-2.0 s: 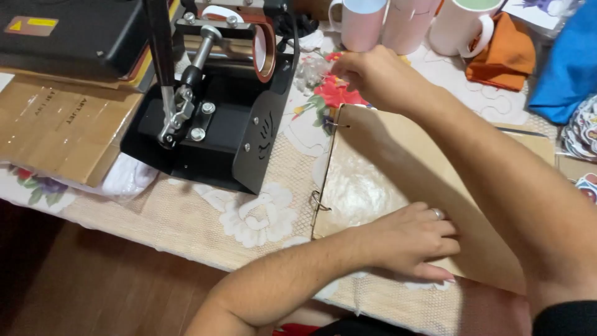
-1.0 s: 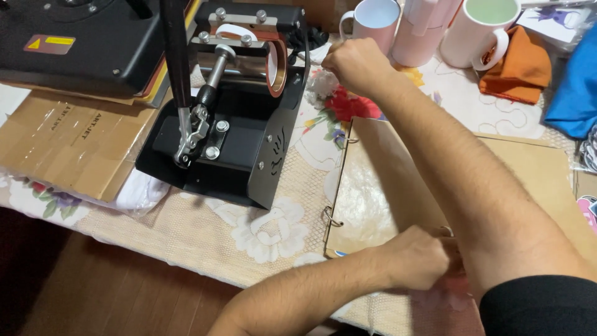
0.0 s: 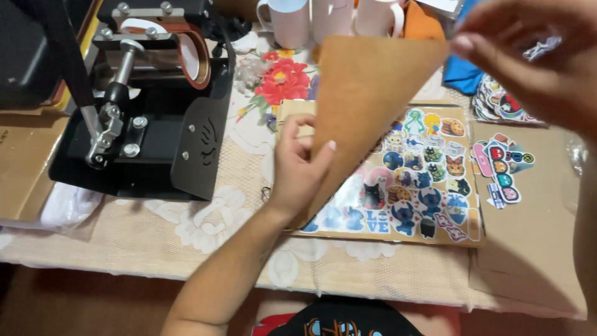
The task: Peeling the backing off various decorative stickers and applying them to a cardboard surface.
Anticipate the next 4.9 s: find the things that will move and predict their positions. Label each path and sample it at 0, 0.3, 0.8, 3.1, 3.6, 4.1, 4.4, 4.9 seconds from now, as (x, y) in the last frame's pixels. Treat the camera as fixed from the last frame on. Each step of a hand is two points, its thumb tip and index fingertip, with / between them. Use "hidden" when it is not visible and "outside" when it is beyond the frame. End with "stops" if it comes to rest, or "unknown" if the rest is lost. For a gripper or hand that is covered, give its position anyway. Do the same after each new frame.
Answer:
ring-bound kraft sticker album: (378, 173) (380, 173) (374, 174) (374, 101) (367, 160) (365, 158) stops
left hand: (333, 146)/(319, 129) (205, 167)/(175, 167) (111, 190)/(91, 205) (401, 143)/(468, 184) (384, 194)/(432, 228) (436, 233)/(468, 253) (453, 250)/(475, 258) (415, 285)/(426, 278)
right hand: (467, 62)/(469, 49) (473, 120)/(475, 117) (292, 144)/(288, 127) unknown

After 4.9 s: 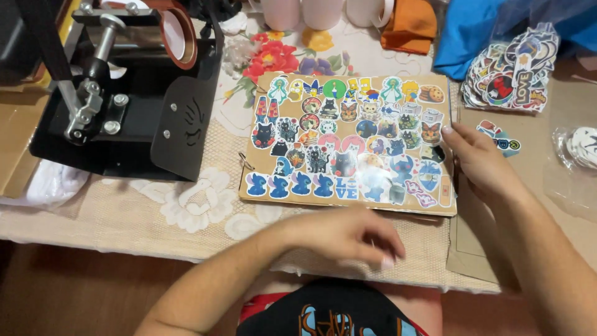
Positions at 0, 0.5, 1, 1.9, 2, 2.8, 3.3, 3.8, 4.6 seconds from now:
pink lettering sticker: (421, 194) (421, 194) (412, 192) (385, 160) (387, 155) (391, 158) (393, 166) (387, 161) (382, 162)
left hand: (391, 265)/(404, 260) (397, 205)/(404, 164) (397, 205)/(404, 163) (376, 158)/(380, 148) (375, 156)/(377, 149) (379, 166)/(383, 167) (379, 163)/(381, 166) (377, 162)/(377, 166) (380, 156)/(381, 169)
right hand: (444, 131)/(434, 128) (413, 208)/(410, 186) (411, 195)/(413, 186) (400, 157)/(394, 159) (402, 152)/(396, 143) (389, 165)/(387, 167) (392, 169)/(389, 175) (392, 167)/(390, 151) (385, 168)/(387, 161)

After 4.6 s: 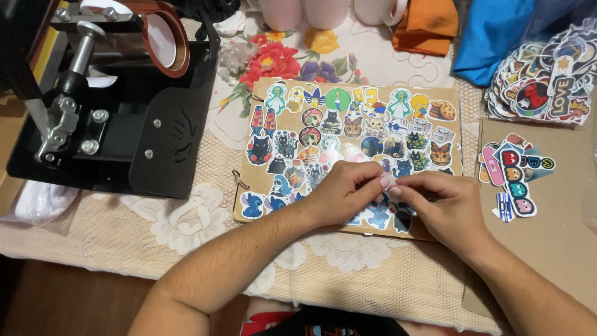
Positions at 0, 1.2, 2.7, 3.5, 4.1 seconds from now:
pink lettering sticker: (389, 184) (390, 186) (511, 177) (519, 193) (519, 193)
left hand: (387, 178)/(388, 192) (388, 177)/(385, 194) (338, 137)/(349, 128) (376, 239)/(396, 197) (378, 240)/(377, 220)
right hand: (393, 189)/(395, 182) (394, 190)/(396, 187) (506, 182)/(501, 175) (396, 239)/(406, 210) (411, 217)/(406, 193)

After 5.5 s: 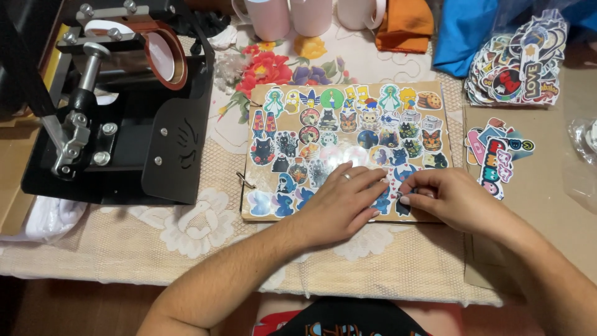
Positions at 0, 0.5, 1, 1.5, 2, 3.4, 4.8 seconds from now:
dark cauldron sticker: (402, 206) (409, 206) (374, 183) (368, 195) (370, 181) (374, 187) (491, 164)
left hand: (377, 212)/(388, 184) (377, 210)/(392, 187) (366, 192)/(371, 192) (361, 196)/(358, 198) (363, 185)/(365, 187) (363, 192)/(361, 199) (337, 162)/(348, 155)
right hand: (402, 197)/(407, 202) (419, 205)/(418, 208) (391, 196)/(380, 196) (373, 190)/(376, 188) (377, 191)/(375, 193) (376, 196)/(383, 199) (506, 170)/(496, 155)

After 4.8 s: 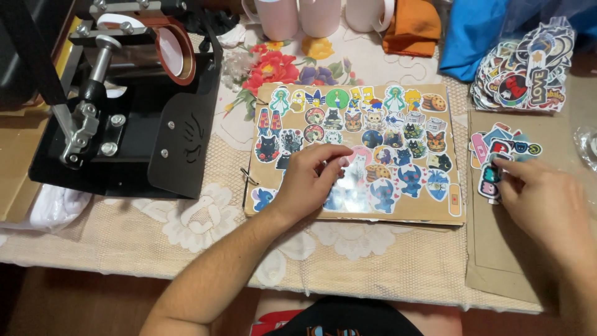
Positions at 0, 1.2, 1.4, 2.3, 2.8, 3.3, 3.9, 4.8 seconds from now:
blue Stitch sticker with hearts: (382, 195) (391, 191) (393, 178) (373, 189) (378, 189) (378, 190) (376, 189) (363, 169)
left hand: (341, 159)/(352, 153) (364, 228)/(373, 159) (365, 216)/(374, 161) (364, 192)/(361, 194) (365, 186)/(367, 197) (362, 183)/(367, 195) (359, 183)/(364, 192) (349, 167)/(351, 181)
right hand: (509, 174)/(500, 159) (401, 191)/(416, 194) (410, 188)/(421, 190) (384, 179)/(384, 186) (370, 196)/(378, 199) (378, 192)/(378, 200) (379, 195)/(381, 198) (413, 163)/(395, 160)

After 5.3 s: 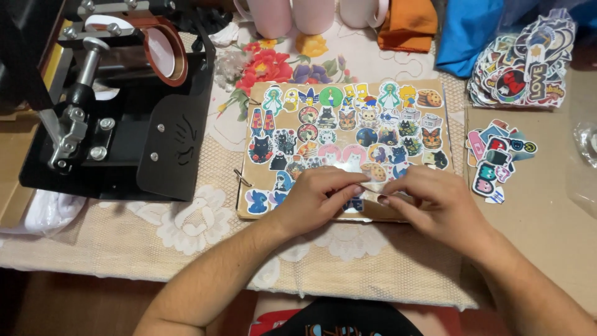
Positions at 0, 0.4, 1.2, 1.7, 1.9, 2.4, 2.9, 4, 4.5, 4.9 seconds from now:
blue Stitch sticker with hearts: (372, 188) (493, 162) stops
orange bandage sticker: (450, 191) (450, 191) (453, 201) (468, 195) (483, 200) (383, 211) (362, 184) (373, 190) (375, 191) (375, 184)
left hand: (359, 188)/(367, 178) (358, 193)/(369, 176) (364, 208)/(378, 188) (363, 208)/(377, 188) (363, 207)/(376, 186) (365, 200)/(373, 202) (365, 198)/(372, 197) (363, 195)/(361, 203) (368, 200)/(357, 209) (364, 195)/(364, 202)
right hand: (390, 195)/(390, 190) (491, 184)/(494, 171) (468, 198)/(464, 197) (478, 204)/(478, 198) (506, 208)/(506, 202) (423, 216)/(409, 213) (393, 206)/(378, 199) (379, 198)/(373, 204) (371, 204)/(370, 209) (379, 195)/(378, 188)

